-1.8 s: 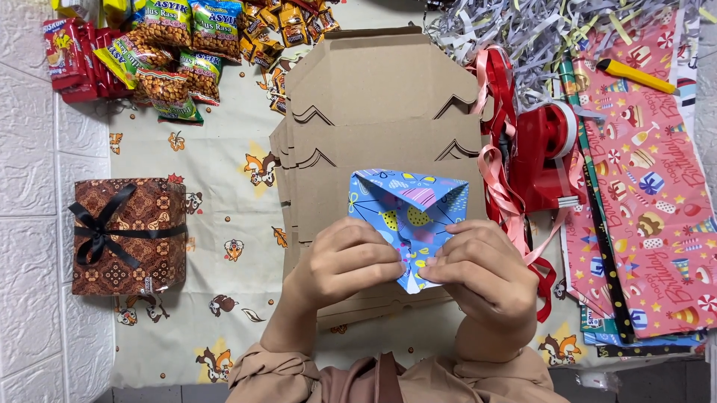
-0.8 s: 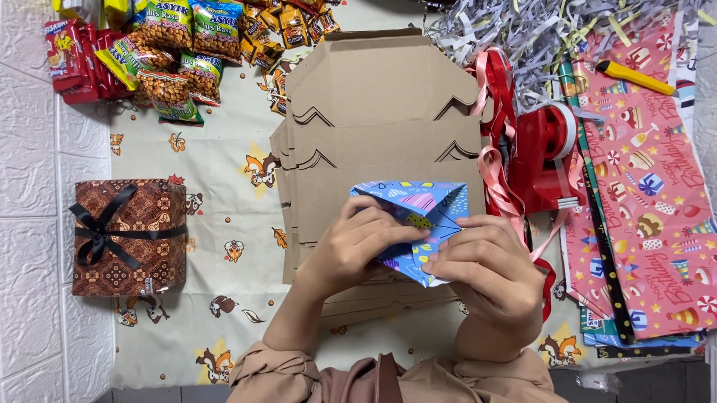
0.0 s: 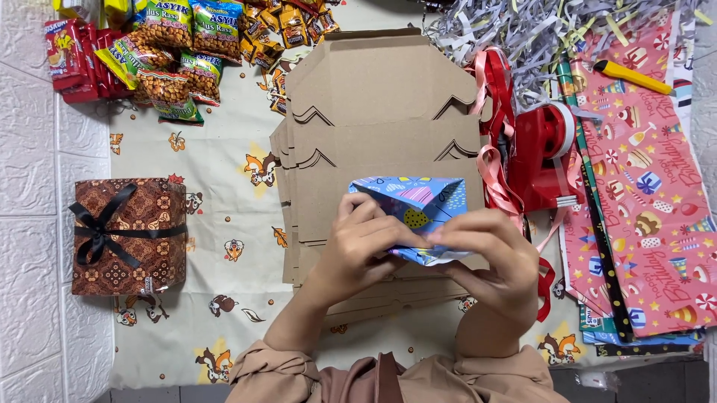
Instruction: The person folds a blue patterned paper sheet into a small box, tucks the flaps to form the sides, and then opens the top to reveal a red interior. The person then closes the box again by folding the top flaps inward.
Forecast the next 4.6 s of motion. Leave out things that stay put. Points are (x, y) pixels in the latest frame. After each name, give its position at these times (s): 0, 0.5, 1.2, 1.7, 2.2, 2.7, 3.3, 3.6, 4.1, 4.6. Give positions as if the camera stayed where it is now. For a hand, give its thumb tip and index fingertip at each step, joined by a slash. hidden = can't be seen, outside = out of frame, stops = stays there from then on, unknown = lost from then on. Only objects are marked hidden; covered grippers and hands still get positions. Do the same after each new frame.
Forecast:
box wrapped in blue patterned paper: (409, 219) (407, 216) (406, 217) (409, 220) (408, 222) (408, 220) (410, 223) (408, 224) (407, 226) (401, 180)
left hand: (421, 252)/(425, 243) (422, 257)/(424, 244) (411, 247)/(410, 244) (422, 267)/(411, 258) (421, 284)/(424, 265) (413, 255)/(411, 252) (360, 213)/(363, 192) (371, 192)/(382, 175) (370, 200)/(383, 186) (348, 194)/(339, 140)
right hand: (432, 252)/(435, 239) (438, 253)/(454, 205) (429, 275)/(447, 258) (442, 251)/(432, 253) (446, 257)/(430, 266) (441, 261)/(438, 249) (441, 261)/(444, 245) (446, 196)/(452, 175) (435, 191)/(422, 196) (450, 165)/(443, 160)

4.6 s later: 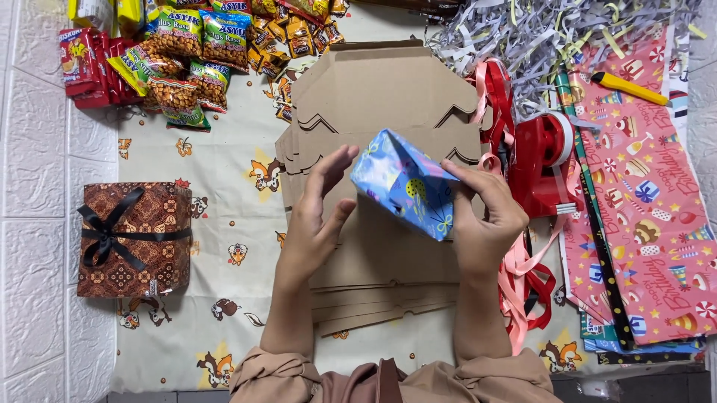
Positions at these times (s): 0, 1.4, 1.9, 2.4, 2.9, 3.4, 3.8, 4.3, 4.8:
box wrapped in blue patterned paper: (406, 187) (410, 237) (424, 223) (414, 225) (415, 220) (411, 209) (422, 189) (429, 198) (433, 205)
left hand: (355, 199)/(346, 148) (395, 287)/(410, 268) (420, 314)/(433, 246) (342, 257)/(394, 270) (347, 212)/(346, 232) (335, 225)/(370, 219) (394, 217)/(423, 217) (400, 213)/(386, 237) (405, 216)/(388, 230)
right hand: (453, 173)/(447, 168) (438, 226)/(419, 229) (494, 216)/(478, 229) (477, 207)/(470, 215) (517, 176)/(478, 179) (499, 216)/(426, 231) (456, 231)/(439, 217) (468, 227)/(484, 235) (504, 206)/(489, 232)

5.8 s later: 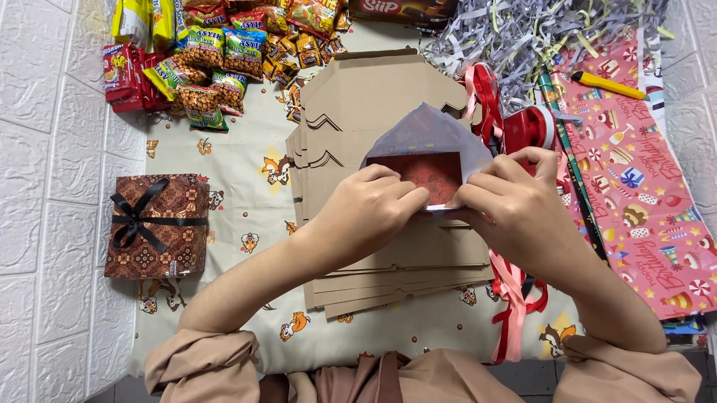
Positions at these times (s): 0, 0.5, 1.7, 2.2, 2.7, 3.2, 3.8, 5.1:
box wrapped in blue patterned paper: (423, 168) (428, 173) (426, 180) (428, 181) (431, 188) (434, 177) (430, 190) (416, 193)
left hand: (395, 187)/(396, 215) (395, 195)/(396, 217) (390, 203)/(398, 219) (386, 165)/(385, 153) (408, 135)/(411, 136) (364, 134)/(376, 109) (392, 225)/(370, 163) (387, 209)/(380, 175)
right hand: (456, 193)/(463, 207) (444, 225)/(457, 219) (465, 223)/(474, 219) (489, 183)/(491, 165) (441, 138)/(444, 134) (517, 128)/(504, 105) (444, 224)/(451, 189) (445, 215)/(449, 198)

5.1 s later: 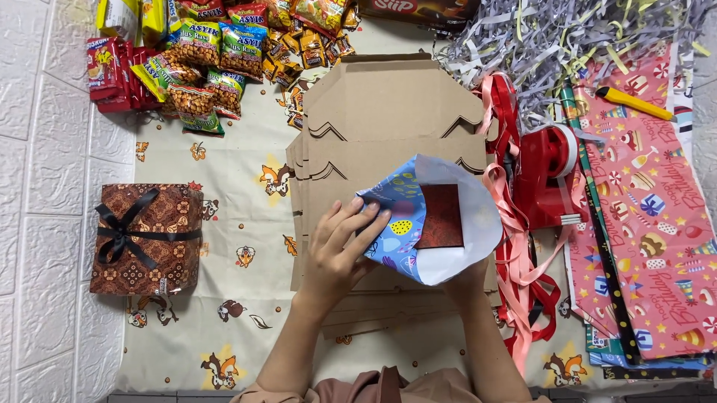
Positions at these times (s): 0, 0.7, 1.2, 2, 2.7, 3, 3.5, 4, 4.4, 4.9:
box wrapped in blue patterned paper: (423, 219) (426, 216) (416, 231) (416, 241) (415, 238) (412, 230) (411, 229) (411, 229) (405, 222) (409, 231)
left hand: (394, 250)/(389, 216) (401, 253)/(410, 228) (392, 261)/(405, 247) (399, 277)/(407, 271) (407, 273)/(404, 242) (404, 266)/(408, 247) (406, 263)/(400, 246) (403, 260)/(405, 252) (407, 253)/(402, 243) (399, 263)/(395, 233)
right hand: (450, 235)/(455, 216) (443, 235)/(449, 216) (431, 254)/(445, 224) (428, 267)/(434, 238) (429, 269)/(427, 241) (430, 283)/(437, 232) (453, 272)/(497, 238) (450, 263)/(446, 243) (435, 261)/(445, 246) (442, 252)/(450, 249)

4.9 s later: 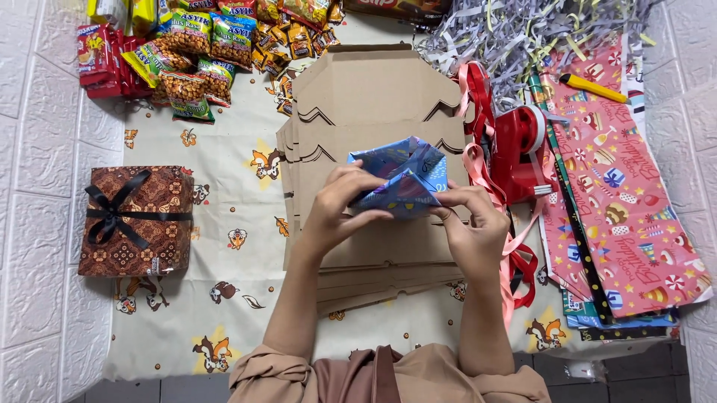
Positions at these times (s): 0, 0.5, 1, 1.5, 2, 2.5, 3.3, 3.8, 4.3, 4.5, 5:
box wrapped in blue patterned paper: (399, 181) (399, 190) (397, 201) (399, 207) (407, 223) (405, 203) (406, 187) stops
left hand: (391, 213)/(386, 185) (374, 207)/(366, 204) (345, 203)/(340, 175) (358, 188)/(358, 183) (371, 201)/(382, 196) (393, 178)/(407, 166) (402, 151)/(407, 140) (401, 143)/(406, 136) (404, 139)/(408, 132) (403, 137)/(406, 131) (398, 136)/(404, 130)
right hand: (429, 204)/(436, 198) (431, 209)/(439, 206) (436, 217)/(442, 212) (436, 228)/(444, 223) (438, 242)/(445, 241) (434, 230)/(438, 226) (418, 148)/(419, 132) (407, 145)/(415, 132) (403, 154)/(413, 124) (396, 165)/(398, 142) (405, 163)/(399, 144)

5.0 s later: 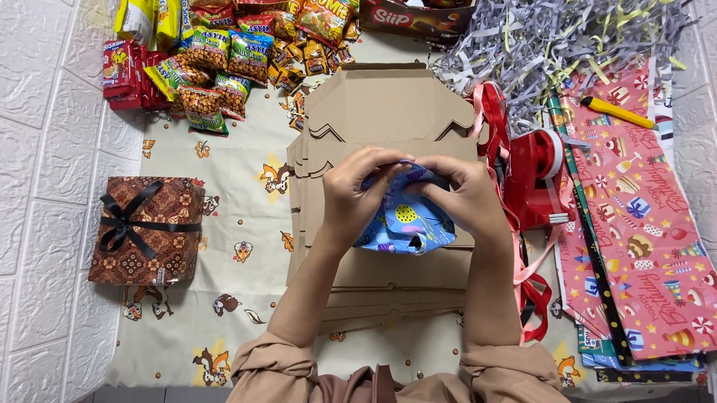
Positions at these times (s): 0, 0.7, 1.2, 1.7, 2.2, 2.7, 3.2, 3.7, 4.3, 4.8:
box wrapped in blue patterned paper: (404, 213) (398, 213) (400, 215) (399, 213) (400, 216) (401, 219) (401, 214) (395, 208) (400, 220) (389, 242)
left hand: (403, 163)/(409, 157) (365, 189)/(371, 177) (363, 185)/(366, 176) (360, 187)/(362, 192) (369, 191)/(383, 200) (364, 199)/(379, 202) (360, 212)/(367, 206) (377, 253)/(367, 205) (411, 312)/(394, 270) (363, 262)/(346, 235)
right hand: (411, 188)/(405, 169) (432, 187)/(420, 169) (443, 185)/(429, 178) (440, 182)/(424, 188) (441, 188)/(420, 194) (436, 191)/(419, 197) (439, 184)/(420, 191) (474, 187)/(480, 164) (395, 272)/(470, 208) (413, 277)/(459, 180)

